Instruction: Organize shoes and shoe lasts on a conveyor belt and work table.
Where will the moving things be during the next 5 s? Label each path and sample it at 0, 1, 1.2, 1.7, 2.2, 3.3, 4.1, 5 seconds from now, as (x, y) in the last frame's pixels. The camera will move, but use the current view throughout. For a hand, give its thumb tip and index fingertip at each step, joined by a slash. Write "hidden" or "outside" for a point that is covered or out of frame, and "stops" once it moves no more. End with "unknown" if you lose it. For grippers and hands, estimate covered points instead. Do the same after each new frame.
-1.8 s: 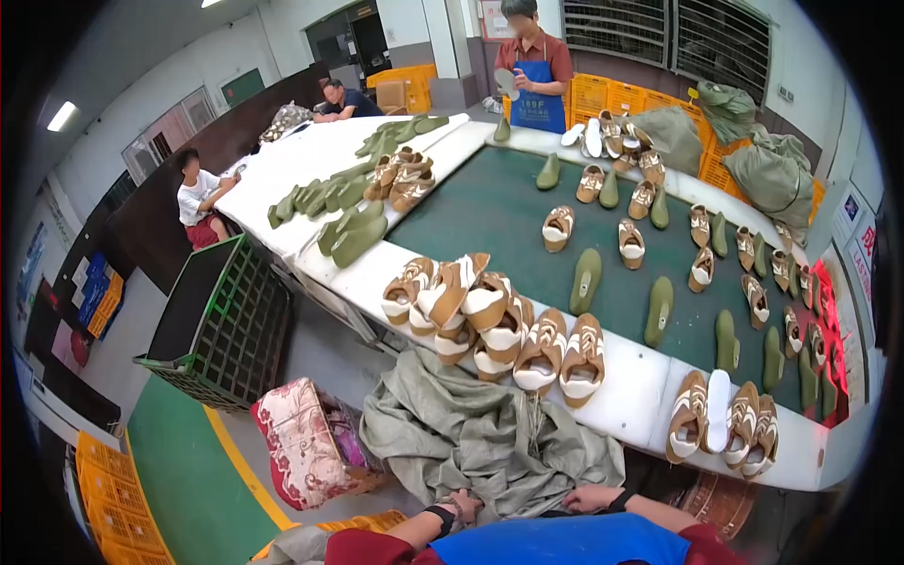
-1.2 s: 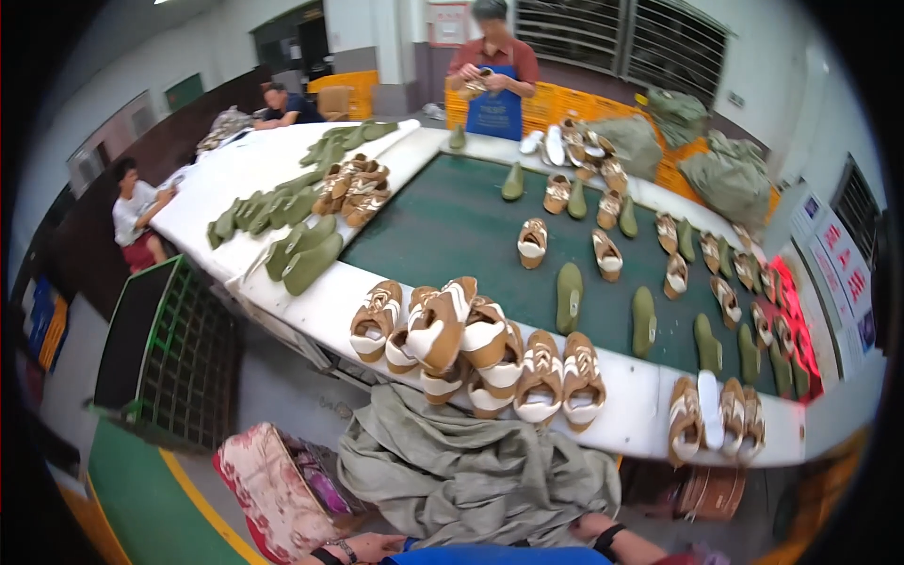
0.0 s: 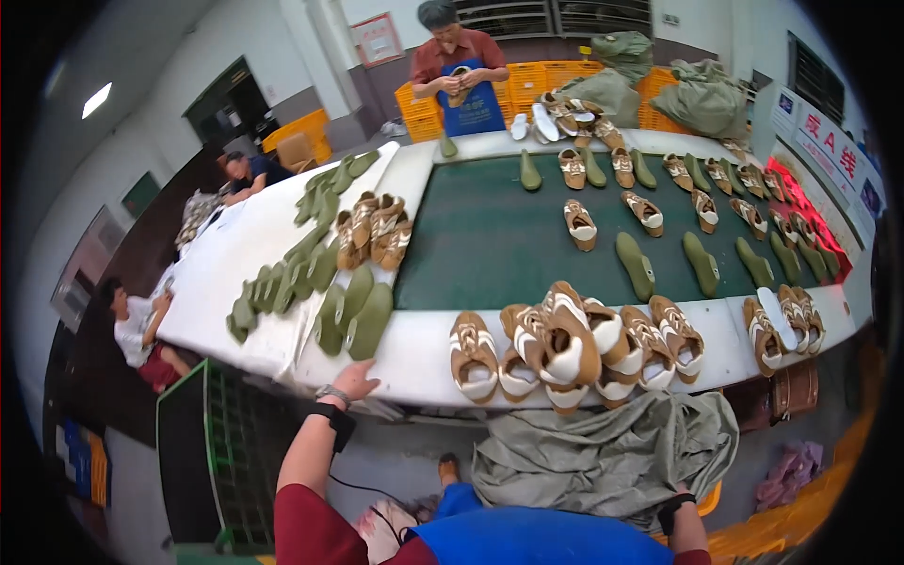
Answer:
green shoe last: (370, 321) (383, 314) (381, 311) (452, 226) (531, 237) (535, 229) stops
brown and white sneaker: (473, 355) (473, 355) (473, 355) (473, 355) (473, 355) (481, 334) (395, 323) (479, 231)
left hand: (377, 384)/(373, 361) (362, 343)/(358, 322) (359, 342)/(355, 322) (363, 347)/(359, 327) (358, 351)/(353, 331) (365, 353)/(362, 329) (356, 262)/(364, 274) (362, 358)/(363, 343)
right hand: (640, 480)/(648, 472) (363, 354)/(363, 338) (369, 351)/(366, 339) (452, 232)/(461, 224) (541, 267)/(540, 268) (479, 379)/(485, 372) (447, 331)/(437, 333) (474, 250)/(477, 245)

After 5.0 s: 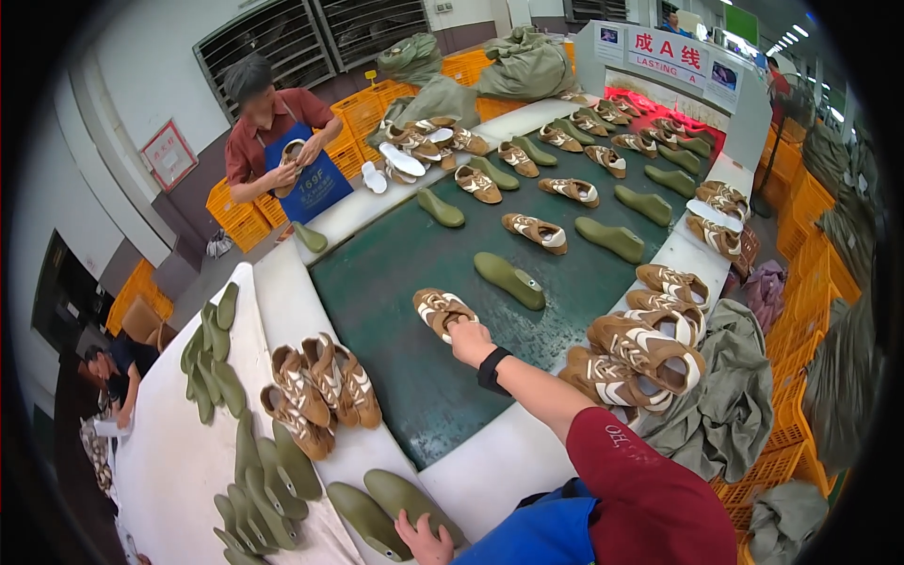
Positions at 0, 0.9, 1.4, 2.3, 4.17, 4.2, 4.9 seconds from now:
green shoe last: (412, 506) (412, 506) (401, 506) (469, 418) (493, 331) stops
green shoe last: (367, 520) (367, 520) (363, 514) (436, 442) (399, 401) (382, 419) (413, 399)
brown and white sneaker: (446, 316) (471, 279) (488, 266) stops
left hand: (440, 527)/(427, 516) (439, 529)/(428, 520) (407, 534)/(377, 524) (427, 460)/(423, 442) (413, 465)/(393, 442) (408, 476)/(391, 457) (408, 539)/(388, 528)
right hand: (457, 339)/(454, 333) (489, 307)/(479, 286) (430, 535)/(406, 513) (483, 415)/(478, 404) (469, 469)/(438, 466) (473, 551)/(425, 557) outside

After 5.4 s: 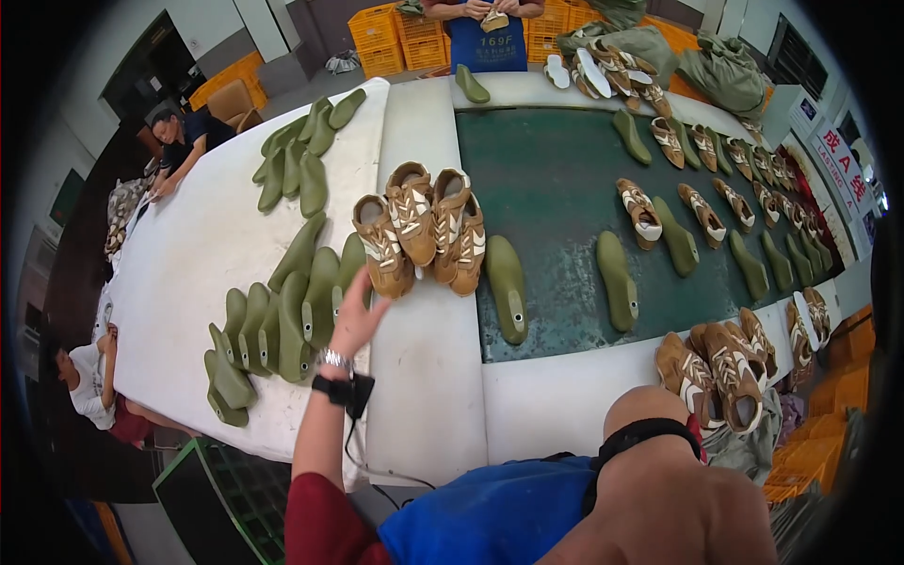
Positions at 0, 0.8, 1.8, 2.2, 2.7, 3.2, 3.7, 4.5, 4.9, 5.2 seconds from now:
bunch of brown and white sneakers: (420, 230) (456, 238) (586, 406) (580, 417) (598, 412) (593, 406) (606, 402) (597, 402) stops
brown and white sneaker: hidden hidden hidden hidden hidden hidden (651, 401) (685, 411) (634, 284) (604, 239)
brown and white sneaker: hidden hidden hidden hidden hidden hidden (572, 392) (537, 377) (484, 354) (470, 347)
left hand: (390, 303)/(367, 268) (430, 220)/(389, 228) (585, 377)/(594, 321) (601, 391)/(632, 346) (626, 384)/(628, 364) (555, 442)/(526, 410) (582, 382)/(564, 351) (514, 423)/(506, 403) (474, 394)/(462, 377) (467, 391)/(452, 378)
right hand: (595, 525)/(514, 564) (483, 201)/(470, 219) (626, 436)/(612, 428) (584, 498)/(590, 493) (648, 361)/(638, 362) (649, 363)/(640, 355) (656, 422)/(662, 409) (686, 422)/(693, 401) (639, 301)/(645, 284) (602, 250)/(613, 248)

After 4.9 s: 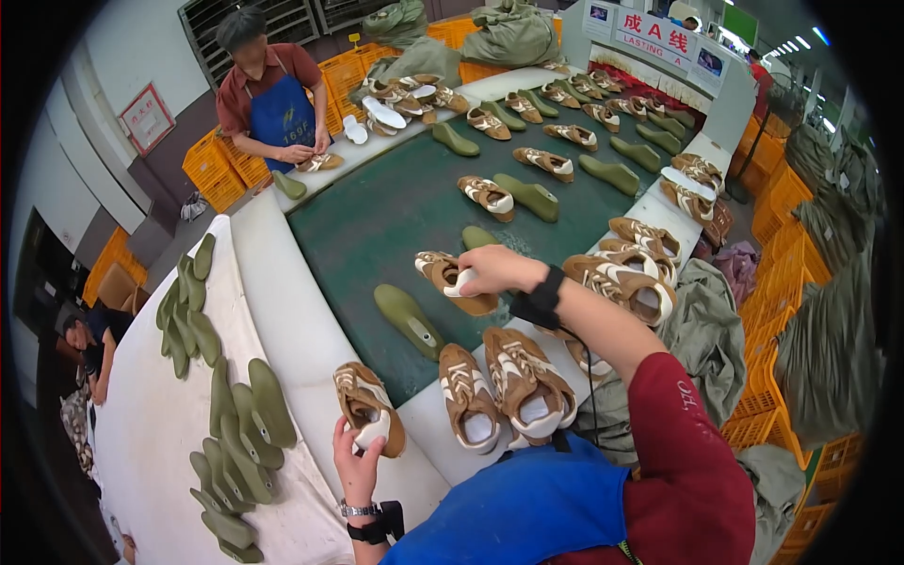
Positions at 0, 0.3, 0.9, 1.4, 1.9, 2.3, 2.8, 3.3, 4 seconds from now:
green shoe last: (410, 321) (410, 321) (412, 317) (416, 317) (433, 322) stops
brown and white sneaker: (455, 281) (432, 258) (425, 234) (425, 234) (425, 234) (437, 237) (371, 303) (403, 299) (452, 216)
brown and white sneaker: (369, 407) (365, 407) (366, 399) (370, 402) (373, 399) (373, 400) (322, 391) (341, 399) (348, 409)
left hand: (381, 441)/(366, 433) (384, 442)/(367, 439) (391, 442)/(376, 434) (397, 449)/(382, 444) (399, 441)/(385, 432) (397, 444)/(382, 435) (317, 392)/(286, 375) (337, 406)/(323, 393) (369, 456)/(351, 437)
right hand: (462, 293)/(464, 275) (433, 268)/(444, 260) (405, 320)/(397, 302) (426, 338)/(407, 307) (423, 323)/(422, 307) (455, 260)/(458, 255) (404, 264)/(401, 290) (419, 279)/(438, 285) (417, 313)/(413, 294)

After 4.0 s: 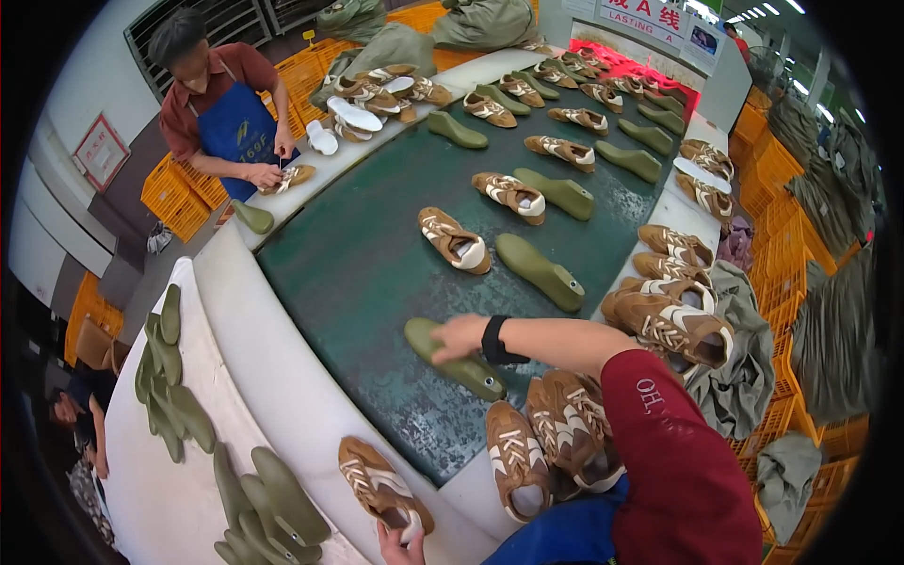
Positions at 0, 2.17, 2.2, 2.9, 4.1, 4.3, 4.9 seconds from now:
brown and white sneaker: (384, 487) (391, 351) stops
green shoe last: (290, 494) (290, 494) (290, 494) (290, 494) (290, 494) (290, 490) (322, 439)
green shoe last: (275, 520) (275, 520) (275, 520) (275, 520) (275, 520) (275, 520) (295, 471)
green shoe last: (278, 548) (278, 548) (278, 548) (278, 548) (267, 537) (269, 538) (299, 516)
right hand: (444, 363)/(433, 336) (621, 548)/(585, 550) (627, 547)/(594, 548) (608, 469)/(603, 427) outside/(360, 554) (305, 528)/(286, 500) (304, 501)/(298, 473)

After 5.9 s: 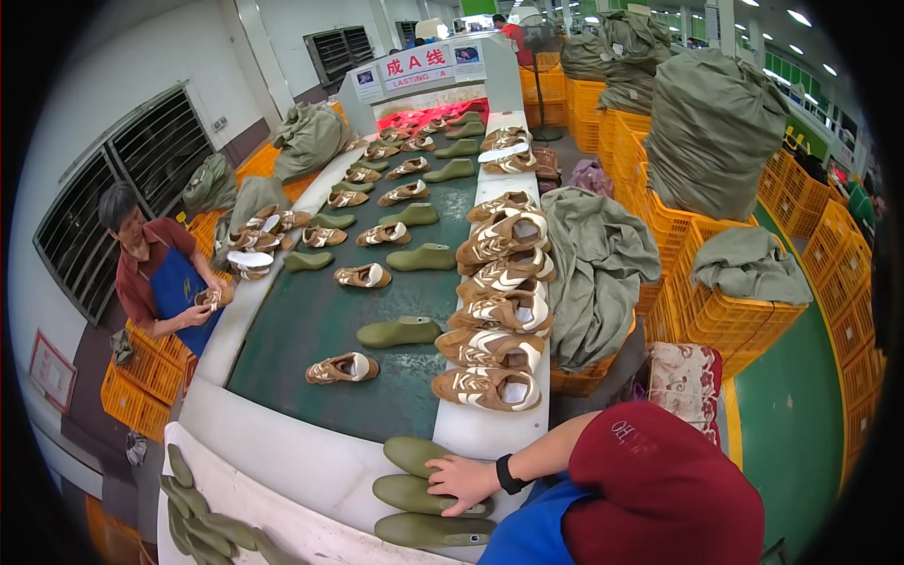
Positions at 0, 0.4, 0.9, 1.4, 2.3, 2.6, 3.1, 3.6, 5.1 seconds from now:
green shoe last: (278, 549) (291, 559) outside (415, 561) (408, 556) stops
left hand: outside outside outside (451, 550)/(415, 564) outside outside outside outside outside

